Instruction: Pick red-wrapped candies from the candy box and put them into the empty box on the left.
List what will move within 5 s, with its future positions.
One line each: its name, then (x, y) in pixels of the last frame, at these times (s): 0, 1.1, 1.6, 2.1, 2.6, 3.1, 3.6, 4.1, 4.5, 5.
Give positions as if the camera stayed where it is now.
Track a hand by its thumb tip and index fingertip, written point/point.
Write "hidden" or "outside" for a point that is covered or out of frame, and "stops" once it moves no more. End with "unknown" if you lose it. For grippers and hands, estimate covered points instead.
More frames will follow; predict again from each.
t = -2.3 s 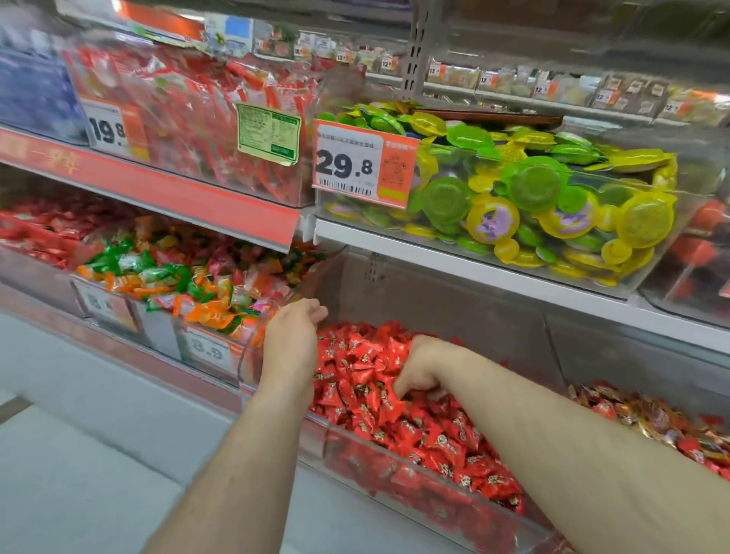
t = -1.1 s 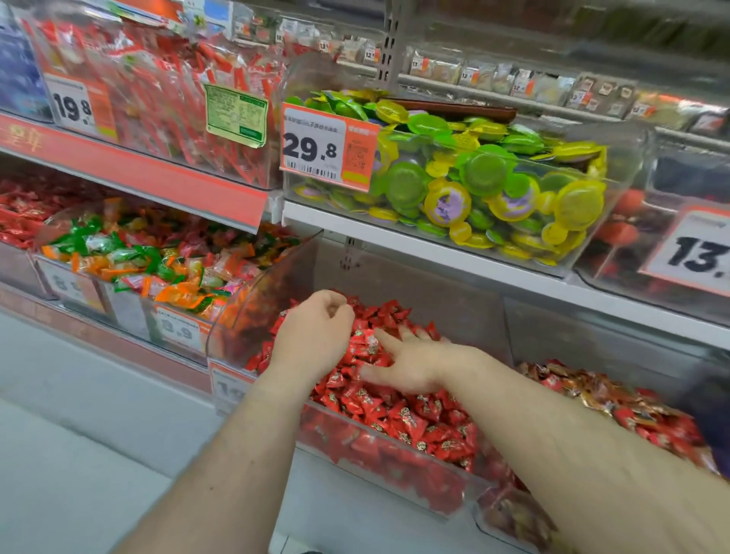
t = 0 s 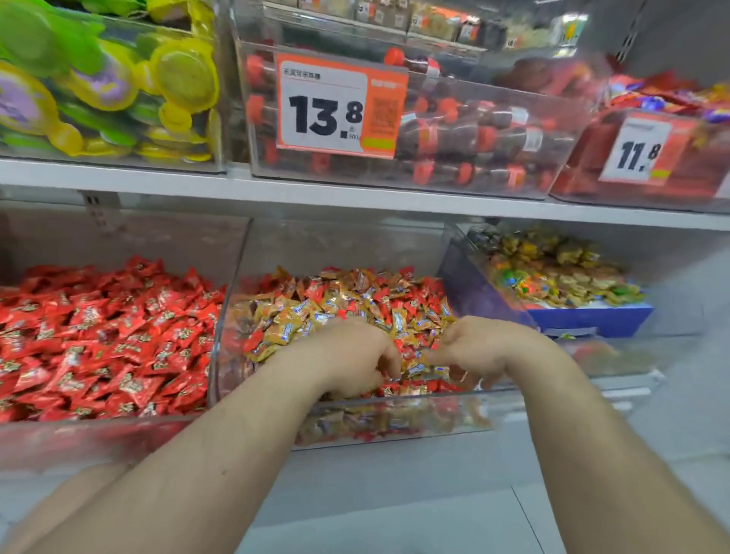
handful of red-wrapped candies: hidden (357, 289) (370, 307) (383, 323) (345, 328) (413, 339) (215, 276) (47, 302) hidden hidden
handful of red-wrapped candies: hidden (446, 334) (451, 327) (455, 320) (462, 339) (469, 359) (379, 309) (166, 291) hidden hidden
left hand: (382, 374)/(402, 377) (361, 289)/(376, 284) (363, 389)/(385, 378) (399, 332)/(380, 330) (374, 298)/(361, 309) (436, 346)/(428, 328) (220, 229)/(242, 244) outside/(76, 277) outside/(63, 268) (258, 249)/(269, 248)
right hand: (425, 358)/(446, 371) (439, 349)/(424, 327) (429, 316)/(446, 311) (446, 292)/(421, 292) (427, 392)/(443, 389) (424, 341)/(436, 357) (363, 249)/(330, 291) (129, 225)/(147, 275) (144, 244)/(165, 283) (339, 227)/(324, 242)

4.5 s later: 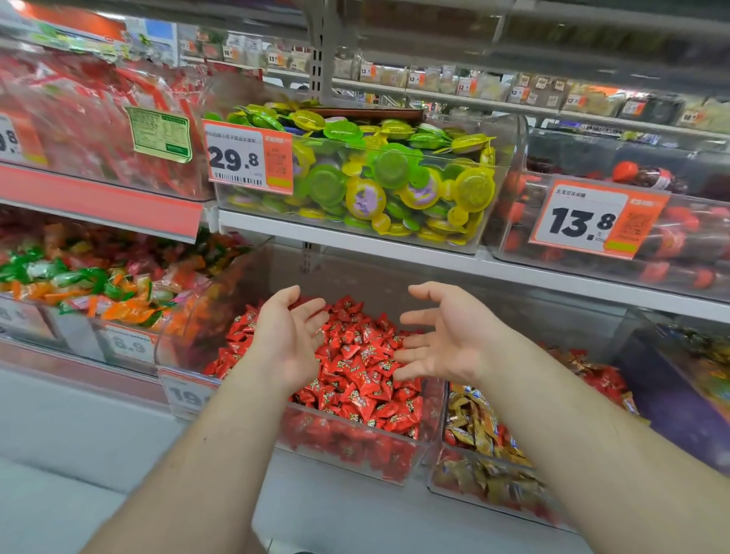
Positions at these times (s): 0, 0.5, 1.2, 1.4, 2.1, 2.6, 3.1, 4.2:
left hand: (299, 291)/(325, 300) (498, 318)/(509, 319) (496, 406)/(527, 422) (496, 420)/(508, 423) (491, 434)/(476, 399) (524, 431)/(507, 418) (592, 416)/(601, 409) (558, 354)/(561, 368)
right hand: (404, 297)/(394, 325) (568, 310)/(551, 321) (629, 494)/(621, 497) (633, 484)/(617, 481) (607, 477)/(613, 474) (629, 473)/(623, 468) (690, 427)/(690, 411) (610, 497)/(600, 487)

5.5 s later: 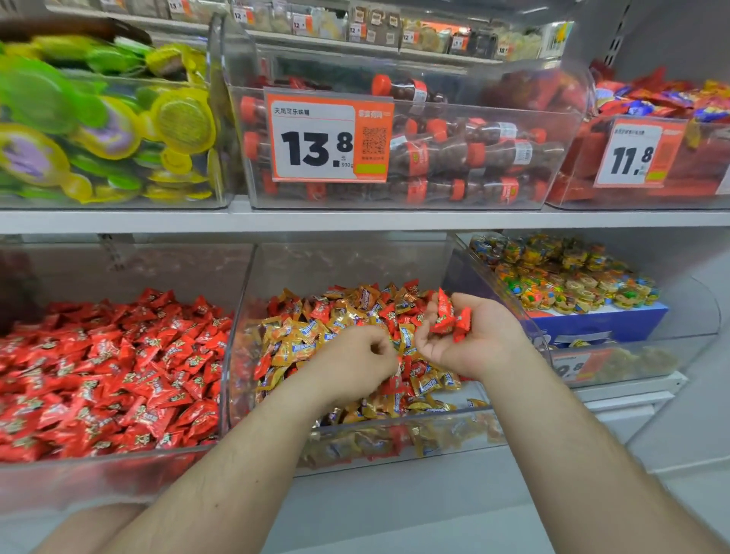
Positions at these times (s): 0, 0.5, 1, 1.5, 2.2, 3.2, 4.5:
handful of red-wrapped candies: (449, 318) (336, 315) (184, 323) hidden hidden hidden hidden
left hand: (393, 362)/(391, 372) (194, 291)/(212, 283) (47, 308)/(108, 312) (68, 301)/(112, 290) (233, 346)/(265, 337) (331, 362)/(349, 358) (348, 361)/(338, 363)
right hand: (440, 297)/(425, 297) (353, 273)/(317, 302) (169, 250)/(200, 288) (200, 255)/(172, 282) (333, 430)/(309, 384) (411, 349)/(386, 340) (412, 350)/(403, 357)

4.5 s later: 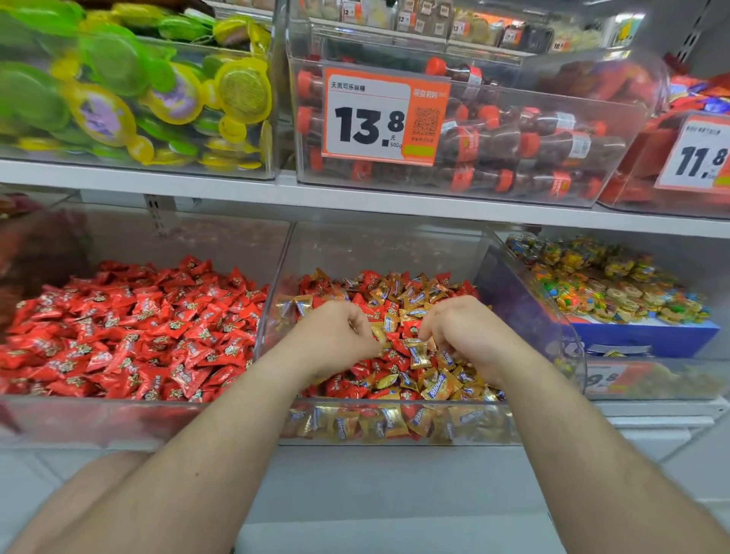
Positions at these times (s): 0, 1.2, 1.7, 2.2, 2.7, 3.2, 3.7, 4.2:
handful of red-wrapped candies: hidden (398, 342) (352, 308) (148, 299) hidden hidden hidden hidden
handful of red-wrapped candies: hidden hidden (464, 303) (302, 287) (213, 313) hidden hidden hidden
left hand: (375, 344)/(365, 345) (407, 307)/(417, 323) (361, 272)/(378, 283) (156, 267)/(181, 264) (73, 262)/(142, 272) (155, 254)/(168, 247) (360, 352)/(377, 354) (310, 383)/(316, 385)
right hand: (440, 341)/(429, 347) (463, 335)/(482, 338) (451, 282)/(453, 299) (282, 268)/(284, 283) (228, 225)/(237, 267) (284, 223)/(250, 256) (483, 252)/(460, 266) (487, 351)/(472, 339)

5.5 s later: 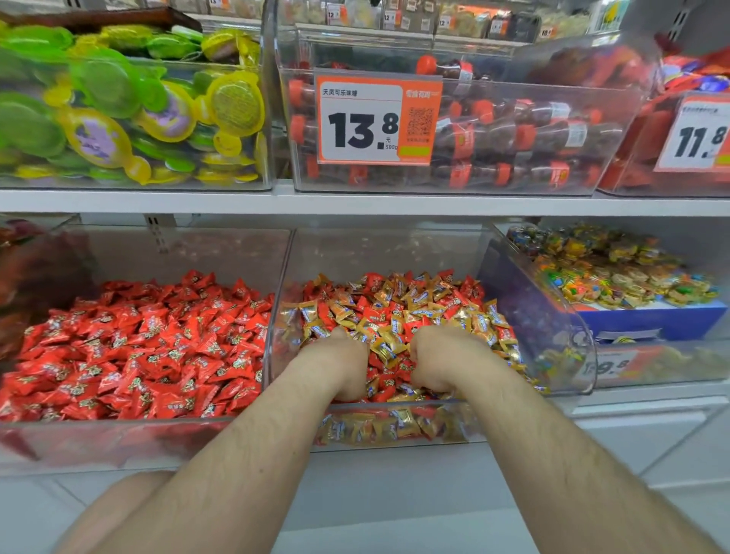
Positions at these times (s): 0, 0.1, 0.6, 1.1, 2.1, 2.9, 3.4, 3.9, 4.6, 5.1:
handful of red-wrapped candies: hidden hidden (373, 316) (337, 306) (244, 281) hidden hidden hidden hidden hidden
left hand: (344, 378)/(354, 368) (349, 377)/(346, 376) (374, 330)/(366, 326) (370, 358)/(378, 345) (225, 251)/(249, 245) (84, 265)/(144, 255) (297, 279)/(304, 267) (362, 312)/(354, 290) (325, 281)/(334, 279) (338, 334)/(371, 323)
right hand: (426, 369)/(425, 371) (427, 359)/(432, 362) (427, 339)/(422, 348) (409, 355)/(417, 352) (395, 256)/(363, 268) (255, 220)/(249, 260) (419, 256)/(401, 270) (421, 250)/(427, 260) (352, 281)/(367, 357) (450, 281)/(456, 314)

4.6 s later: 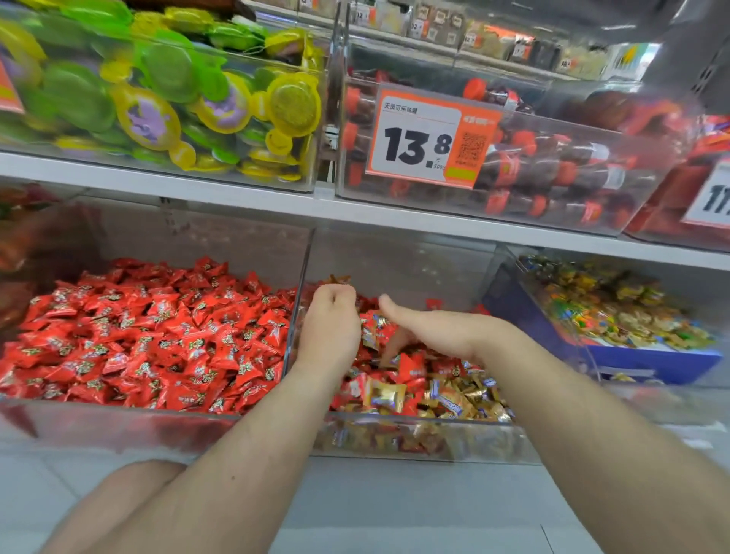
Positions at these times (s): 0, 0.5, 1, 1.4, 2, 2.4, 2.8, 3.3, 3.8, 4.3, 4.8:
handful of red-wrapped candies: hidden hidden hidden hidden (383, 324) (402, 345) (391, 339) (377, 331) (365, 320) (252, 280) (134, 294)
handful of red-wrapped candies: hidden hidden hidden (471, 373) (464, 381) (466, 373) (468, 364) (472, 353) (445, 333) (412, 308) (259, 276)
left hand: (348, 287)/(355, 286) (354, 341)/(386, 333) (358, 362)/(373, 353) (390, 341)/(391, 357) (391, 335)/(389, 341) (410, 358)/(390, 346) (414, 374)/(404, 357) (395, 313)/(398, 300) (371, 307)/(393, 298) (265, 258)/(285, 249) (76, 250)/(140, 255)
right hand: (377, 291)/(380, 367) (473, 303)/(475, 335) (407, 403)/(399, 364) (462, 384)/(469, 380) (445, 403)/(457, 375) (471, 369)/(470, 388) (478, 389)/(488, 390) (476, 339)/(456, 340) (414, 362)/(438, 364) (390, 288)/(383, 302) (239, 250)/(236, 270)

